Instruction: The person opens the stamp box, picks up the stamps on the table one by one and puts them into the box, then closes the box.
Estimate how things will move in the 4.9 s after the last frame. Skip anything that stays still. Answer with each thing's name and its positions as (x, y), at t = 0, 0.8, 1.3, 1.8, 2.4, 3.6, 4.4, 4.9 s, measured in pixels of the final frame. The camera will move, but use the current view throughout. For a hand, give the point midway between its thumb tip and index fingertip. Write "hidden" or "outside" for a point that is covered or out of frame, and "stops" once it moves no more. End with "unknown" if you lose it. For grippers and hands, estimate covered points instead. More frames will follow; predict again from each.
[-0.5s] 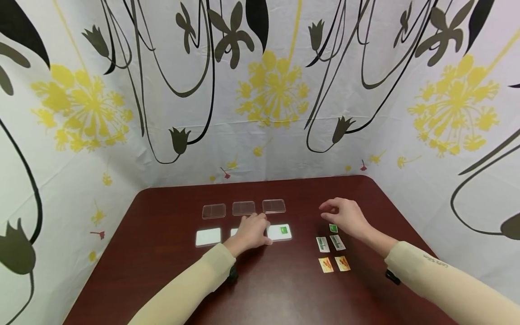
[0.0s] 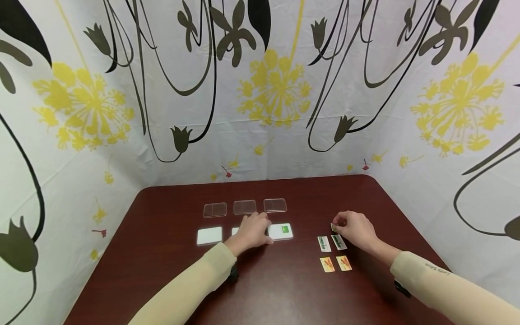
small green stamp: (334, 227) (334, 226) (332, 226) (328, 222) (312, 217) (276, 227) stops
right hand: (338, 226) (337, 226) (336, 226) (332, 220) (316, 216) (279, 224) (279, 226) (279, 222)

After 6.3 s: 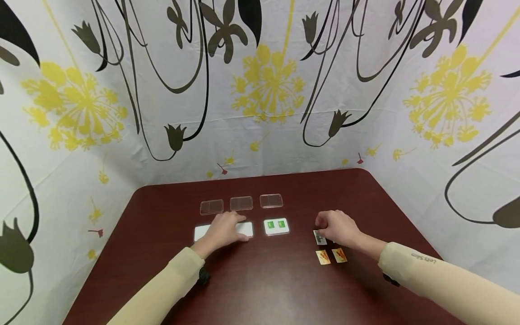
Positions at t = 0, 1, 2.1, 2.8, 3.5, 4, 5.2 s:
white stamp with green print: (320, 237) (317, 237) (309, 227) (283, 220) (254, 221) (249, 226) (247, 229)
left hand: (253, 229) (243, 232) stops
right hand: (323, 230) (322, 235) (315, 224) (289, 218) (259, 218) (253, 223) (250, 228)

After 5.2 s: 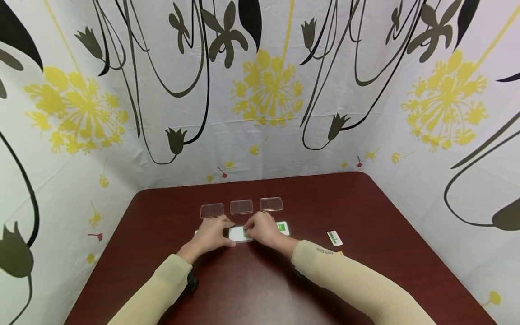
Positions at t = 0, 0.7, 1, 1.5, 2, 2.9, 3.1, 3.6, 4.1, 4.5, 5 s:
white stamp with green print: (335, 237) (335, 237) (335, 237) (335, 237) (335, 237) (334, 238) (334, 238) (334, 238) (334, 236) (333, 230) (326, 220)
right hand: (250, 230) (249, 226) (251, 220) (276, 220) (309, 221) (335, 238) (336, 239) (337, 240) (336, 238) (335, 229) (327, 219)

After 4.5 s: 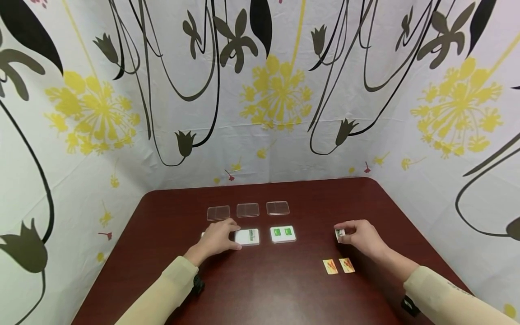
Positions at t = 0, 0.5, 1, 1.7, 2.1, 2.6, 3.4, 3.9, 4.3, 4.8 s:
white stamp with green print: (340, 235) (333, 225) (317, 216) (284, 213) (264, 218) (242, 225) (242, 234) stops
right hand: (342, 234) (334, 224) (318, 213) (285, 207) (266, 213) (248, 222) (243, 231) (244, 231) (244, 230) (245, 221)

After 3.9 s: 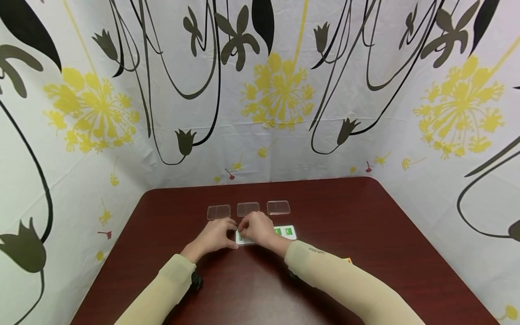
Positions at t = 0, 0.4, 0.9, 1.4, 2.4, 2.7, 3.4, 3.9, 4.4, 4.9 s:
orange and yellow stamp: (331, 267) (331, 267) (331, 267) (331, 267) (331, 267) (331, 267) (329, 264) (329, 264) (330, 263) (322, 251)
left hand: (243, 239) (243, 238) (243, 238) (239, 233) (226, 236) stops
right hand: (245, 231) (244, 229) (245, 221) (258, 217) (327, 245) (334, 256) (331, 261) (329, 260) (332, 265) (323, 250)

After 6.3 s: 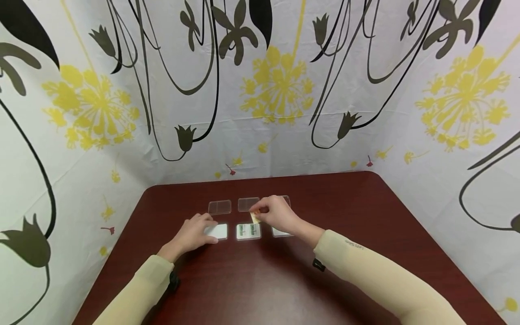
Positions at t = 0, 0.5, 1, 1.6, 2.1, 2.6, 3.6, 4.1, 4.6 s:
orange and yellow stamp: (256, 217) (239, 211) (223, 218) (223, 227) stops
right hand: (257, 215) (239, 208) (225, 214) (226, 225) (225, 228) (225, 225) (238, 215) (269, 226) (311, 239)

